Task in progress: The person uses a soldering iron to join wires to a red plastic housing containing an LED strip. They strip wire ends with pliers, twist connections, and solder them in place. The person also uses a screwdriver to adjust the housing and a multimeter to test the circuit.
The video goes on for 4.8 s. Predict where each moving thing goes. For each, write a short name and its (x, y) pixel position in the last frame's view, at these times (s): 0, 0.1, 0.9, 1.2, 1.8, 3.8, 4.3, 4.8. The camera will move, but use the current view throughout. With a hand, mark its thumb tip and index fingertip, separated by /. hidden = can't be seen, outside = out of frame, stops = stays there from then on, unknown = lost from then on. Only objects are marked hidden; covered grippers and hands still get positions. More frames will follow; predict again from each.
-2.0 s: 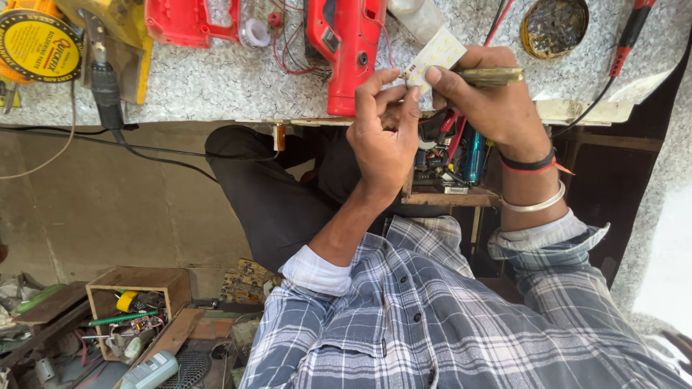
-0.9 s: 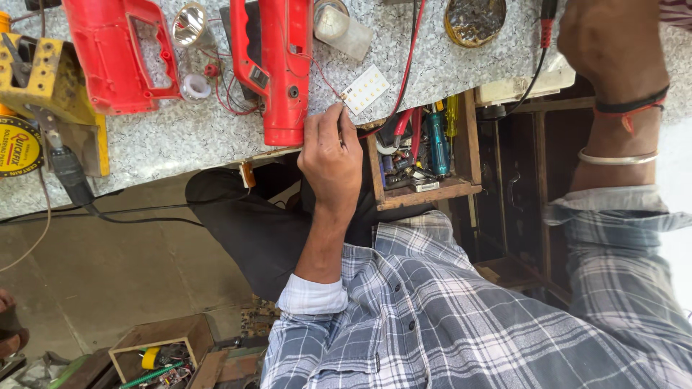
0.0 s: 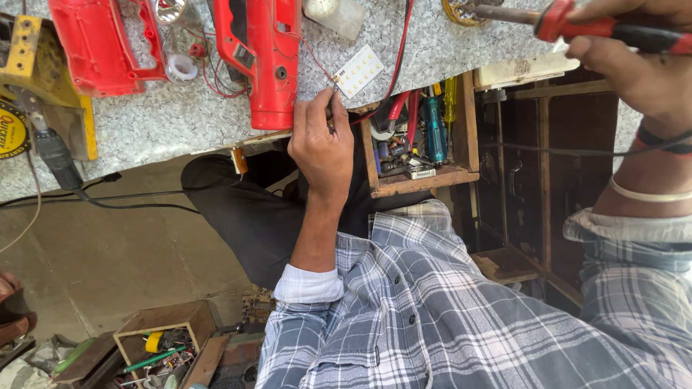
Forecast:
red and black soldering iron: (578, 25) (570, 23) (516, 69) (446, 100) (427, 96) hidden hidden hidden
left hand: (336, 97)/(329, 91) (337, 97)/(330, 91) (340, 95)/(331, 88) (339, 93)/(330, 86) (340, 93)/(331, 86) (166, 135)/(154, 138) outside outside
right hand: (589, 49)/(586, 34) (580, 50)/(579, 38) (529, 82)/(526, 61) (455, 121)/(446, 93) (437, 117)/(424, 90) (517, 23)/outside unknown

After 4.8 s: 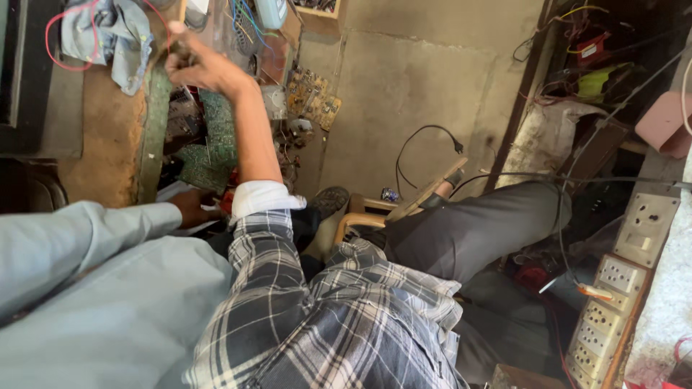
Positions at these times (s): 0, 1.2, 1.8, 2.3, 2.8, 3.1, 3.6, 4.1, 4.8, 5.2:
thin red wire: (160, 19) (466, 265) (450, 200) (475, 218) (486, 218) (505, 207) (498, 190) (458, 148) stops
red-handled cutting pliers: outside outside outside outside outside outside (488, 337) (395, 166) (397, 157) (392, 157)
left hand: (155, 1)/(153, 29) (386, 156)/(402, 178) (406, 131)/(411, 139) (436, 169)/(447, 142) (450, 172)/(452, 172) (459, 164)/(469, 160) (492, 177)/(502, 174) (501, 169)/(510, 159) (497, 171)/(506, 159) (498, 175)/(506, 165)
right hand: (636, 363)/(654, 364) (434, 256)/(437, 250) outside outside outside outside (486, 347)/(478, 323) (389, 167)/(374, 161) (384, 158)/(379, 148) (378, 157)/(373, 156)

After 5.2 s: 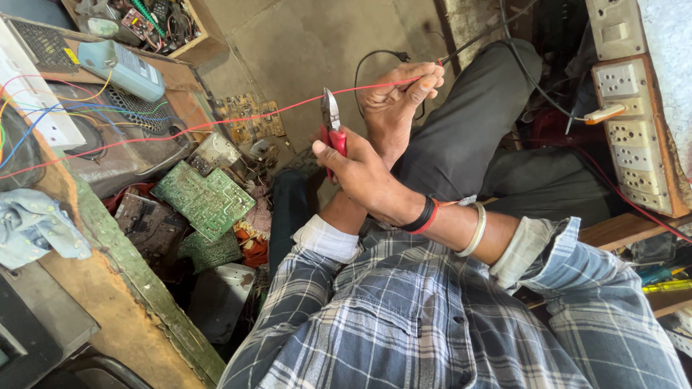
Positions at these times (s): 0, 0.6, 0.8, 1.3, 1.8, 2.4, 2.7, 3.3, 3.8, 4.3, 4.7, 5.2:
thin red wire: (373, 86) (378, 88) (379, 91) (377, 90) (393, 85) (423, 94) (373, 139) (353, 138) (544, 154) outside (679, 259) outside
red-handled cutting pliers: (333, 130) (338, 136) (337, 141) (318, 138) (308, 160) outside (406, 186) (390, 130) (565, 157) (688, 290) (669, 294) (668, 295)
left hand: (432, 76)/(431, 60) (428, 80)/(429, 65) (426, 82)/(428, 71) (409, 86)/(413, 76) (413, 88)/(421, 77) (455, 95)/(462, 83) (460, 131)/(463, 110) (333, 147)/(339, 120) (426, 133)/(429, 107) outside outside outside
right hand: (316, 144)/(314, 145) (316, 147)/(326, 165) (316, 147)/(326, 169) (301, 164)/(321, 176) (310, 187)/(304, 187) (627, 198)/(636, 196) (429, 181)/(417, 143) (385, 146)/(388, 133) (542, 163)/(538, 165) outside (679, 301)/outside outside

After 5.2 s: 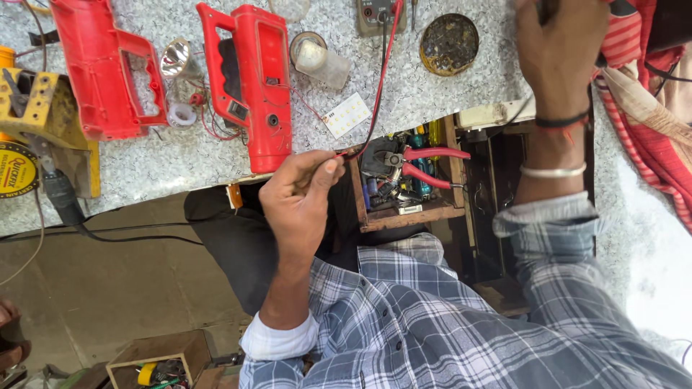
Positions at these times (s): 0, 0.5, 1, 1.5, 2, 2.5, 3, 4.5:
red and black soldering iron: (547, 11) (445, 152) (406, 159) (407, 156) (410, 155) (410, 156) (410, 158) hidden
thin red wire: (338, 157) (318, 145) (289, 169) (290, 165) (293, 163) (296, 163) (293, 168) hidden
left hand: (331, 163)/(329, 155) (316, 154)/(301, 141) (299, 162)/(283, 159) (302, 161)/(287, 157) (307, 158)/(292, 154) (305, 158)/(293, 155) (306, 160)/(291, 158) (289, 172)/(281, 176)
right hand: (526, 12)/(544, 10) (447, 160)/(452, 140) (405, 170)/(408, 149) (406, 169)/(407, 147) (411, 167)/(411, 144) (413, 168)/(415, 146) (411, 172)/(413, 146) (547, 35)/(553, 17)

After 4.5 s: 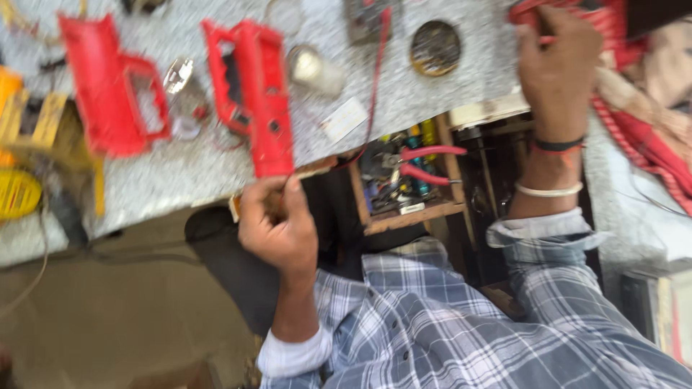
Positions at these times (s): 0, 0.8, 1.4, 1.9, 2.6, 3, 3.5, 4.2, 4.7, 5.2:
thin red wire: hidden (330, 174) (316, 177) (293, 188) (268, 218) (299, 206) (299, 187) (312, 214) (296, 197) (298, 221)
left hand: (292, 177)/(284, 182) (322, 180)/(312, 178) (318, 180)/(302, 180) (289, 195)/(287, 197) (179, 233)/(189, 222) (306, 207)/(278, 186) (306, 177)/(295, 175) (327, 180)/(318, 173) (299, 195)/(299, 196) (307, 189)/(304, 191)
right hand: (529, 33)/(533, 16) (357, 153)/(349, 114) (329, 156)/(329, 130) (349, 134)/(356, 104) (304, 209)/(297, 200) (309, 191)/(310, 176) (315, 166)/(311, 161) (327, 169)/(327, 163) (346, 142)/(339, 134) (319, 180)/(315, 177)

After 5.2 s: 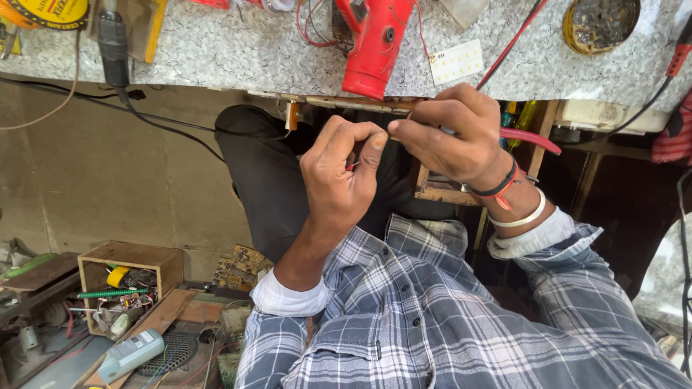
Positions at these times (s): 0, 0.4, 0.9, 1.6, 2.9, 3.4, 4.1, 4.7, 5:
thin red wire: (357, 163) (357, 148) (351, 156) (355, 154) (365, 139) (383, 136) (390, 136) (390, 131) (395, 122)
left hand: (383, 133)/(377, 134) (356, 147)/(355, 136) (351, 158)/(350, 145) (356, 158)/(353, 144) (373, 143)/(356, 145) (384, 145)/(372, 141) (392, 143)/(380, 139) (391, 139)/(382, 133) (396, 128)/(386, 122)
right hand: (393, 128)/(396, 123) (371, 149)/(375, 136) (370, 162)/(358, 147) (368, 161)/(365, 143) (391, 119)/(396, 106) (397, 121)/(401, 115) (396, 135)/(400, 107) (396, 134)/(403, 123) (405, 115)/(412, 111)

